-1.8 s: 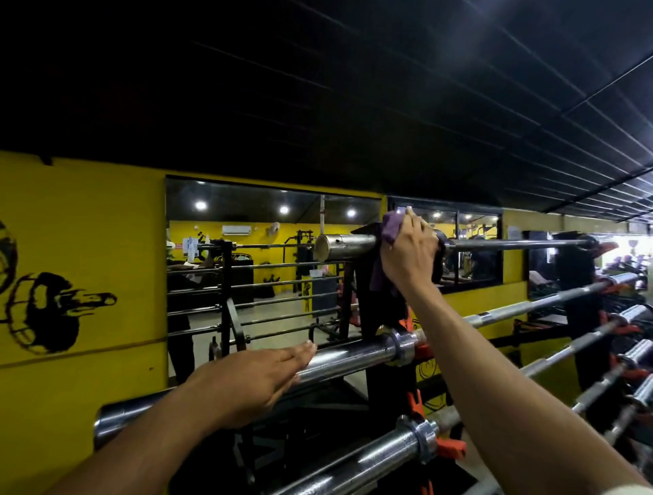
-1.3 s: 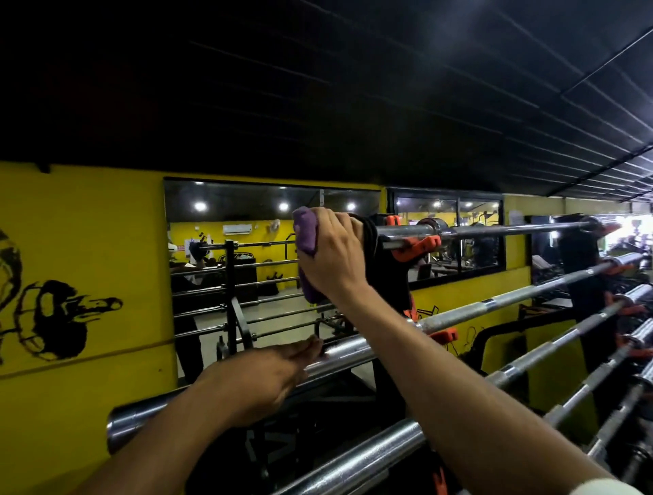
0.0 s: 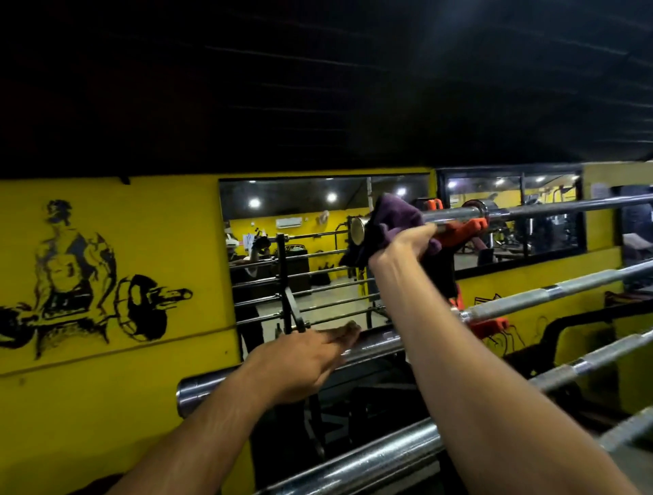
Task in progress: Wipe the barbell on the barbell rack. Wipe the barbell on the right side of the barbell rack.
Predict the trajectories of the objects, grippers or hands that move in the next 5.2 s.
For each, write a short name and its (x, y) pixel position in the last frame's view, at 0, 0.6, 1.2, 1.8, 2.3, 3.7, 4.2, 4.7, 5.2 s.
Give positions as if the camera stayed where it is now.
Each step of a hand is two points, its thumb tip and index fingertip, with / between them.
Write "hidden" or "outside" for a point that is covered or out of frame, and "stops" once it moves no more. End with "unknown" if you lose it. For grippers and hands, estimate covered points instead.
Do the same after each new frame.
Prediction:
purple cloth: (391, 227) (357, 254) (508, 225) (487, 247) (495, 269) hidden hidden hidden hidden
left hand: (347, 358)/(366, 323) (348, 363)/(368, 325) (353, 355)/(371, 320) (355, 358)/(369, 325) (370, 360)/(366, 322) unknown
right hand: (428, 223)/(396, 219) (400, 230)/(370, 231) (524, 198)/(544, 191) (485, 239)/(505, 230) (501, 252)/(514, 244) unknown

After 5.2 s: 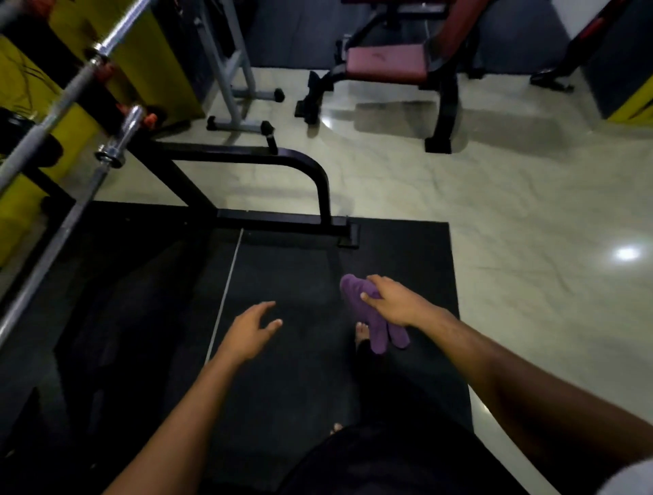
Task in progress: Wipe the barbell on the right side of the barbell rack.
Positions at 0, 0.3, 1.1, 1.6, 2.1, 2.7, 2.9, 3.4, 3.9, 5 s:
purple cloth: (371, 311) (332, 213) outside outside outside outside outside outside outside outside
left hand: (280, 322)/(273, 303) (244, 244)/(236, 232) outside outside outside outside outside outside outside outside
right hand: (362, 294)/(367, 289) (313, 189)/(317, 194) outside outside outside outside outside outside outside outside

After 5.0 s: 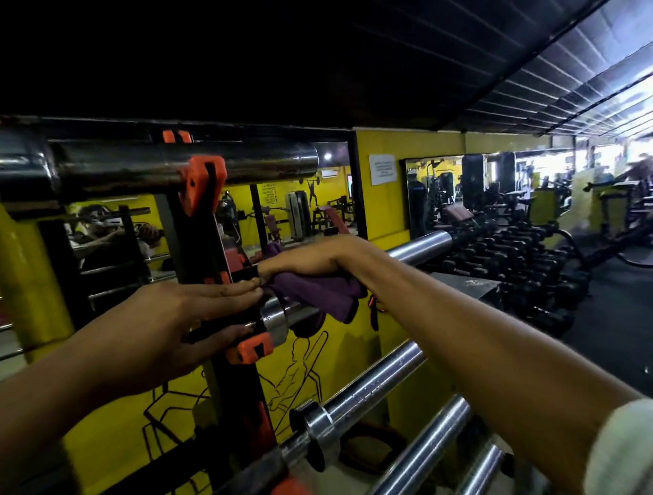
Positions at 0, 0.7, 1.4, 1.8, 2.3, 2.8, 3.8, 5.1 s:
purple cloth: (314, 290) (346, 308) (436, 250) (397, 269) (396, 274) (403, 262) (362, 282) (337, 330)
left hand: (243, 339)/(275, 292) (274, 313)/(290, 283) (360, 287)/(389, 255) (363, 289)/(388, 257) (363, 289)/(388, 259) (330, 284)/(345, 261) (219, 335)/(263, 295) (168, 364)/(218, 326)
right hand: (254, 267)/(275, 292) (352, 278)/(333, 276) (459, 228)/(439, 238) (430, 246)/(402, 250) (434, 247)/(397, 251) (424, 235)/(410, 247) (380, 251)/(374, 262) (310, 297)/(344, 283)

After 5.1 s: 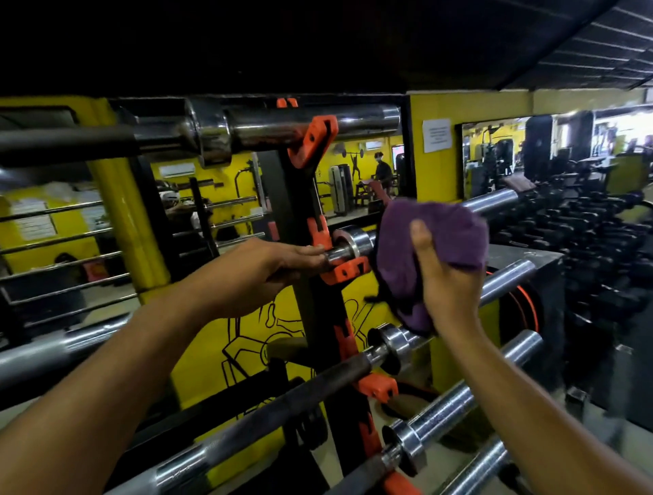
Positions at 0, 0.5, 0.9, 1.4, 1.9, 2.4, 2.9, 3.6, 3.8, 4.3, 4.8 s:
purple cloth: (423, 255) (368, 223) (370, 222) (417, 308) (378, 318) (356, 281) (323, 207) (178, 286) (165, 328) (241, 295) (264, 286)
left hand: (295, 275)/(330, 249) (281, 280)/(305, 251) (282, 281)/(306, 250) (284, 278)/(308, 249) (280, 277)/(303, 250) (249, 293)/(283, 270) (46, 359)/(97, 309) outside/(1, 344) outside outside/(2, 339) outside
right hand: (406, 226)/(427, 221) (319, 222)/(331, 232) (330, 226)/(346, 229) (398, 278)/(406, 279) (393, 265)/(384, 276) (313, 263)/(331, 233) (301, 157)/(336, 143) (114, 268)/(158, 254) (117, 326)/(149, 292) (200, 259)/(224, 281) (224, 260)/(262, 266)

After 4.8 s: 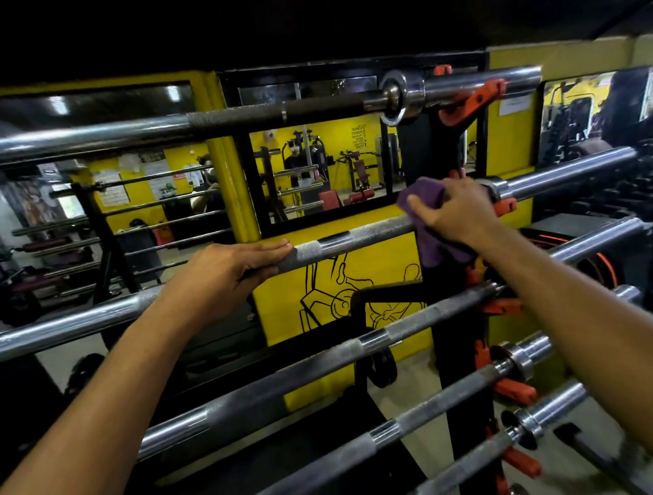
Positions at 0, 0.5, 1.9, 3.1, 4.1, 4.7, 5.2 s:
purple cloth: (434, 219) (365, 245) (435, 212) (338, 252) (346, 287) (291, 271) (279, 274)
left hand: (277, 268)/(294, 242) (276, 270)/(291, 240) (275, 273)/(288, 245) (276, 262)/(297, 237) (248, 270)/(274, 240) (94, 330)/(121, 293) unknown
right hand: (408, 198)/(427, 205) (332, 242)/(337, 226) (470, 210)/(433, 216) (309, 218)/(335, 230) (369, 240)/(365, 244) (245, 240)/(279, 255) unknown

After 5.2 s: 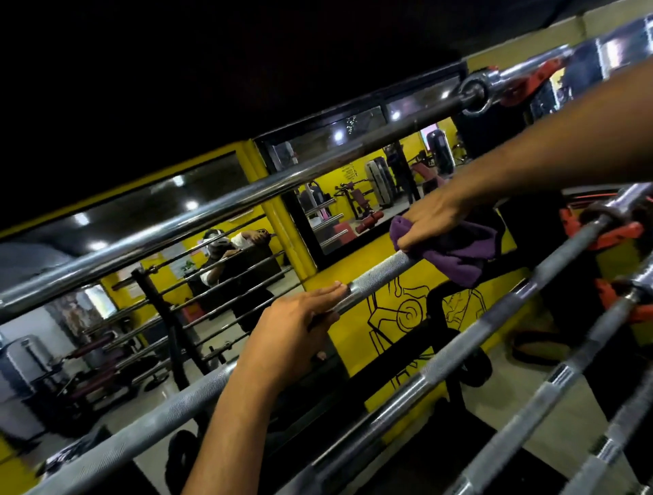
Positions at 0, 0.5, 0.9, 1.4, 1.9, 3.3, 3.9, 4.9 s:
purple cloth: (451, 242) (441, 247) (403, 282) (449, 242) (439, 257) (389, 274) (404, 344) (299, 327)

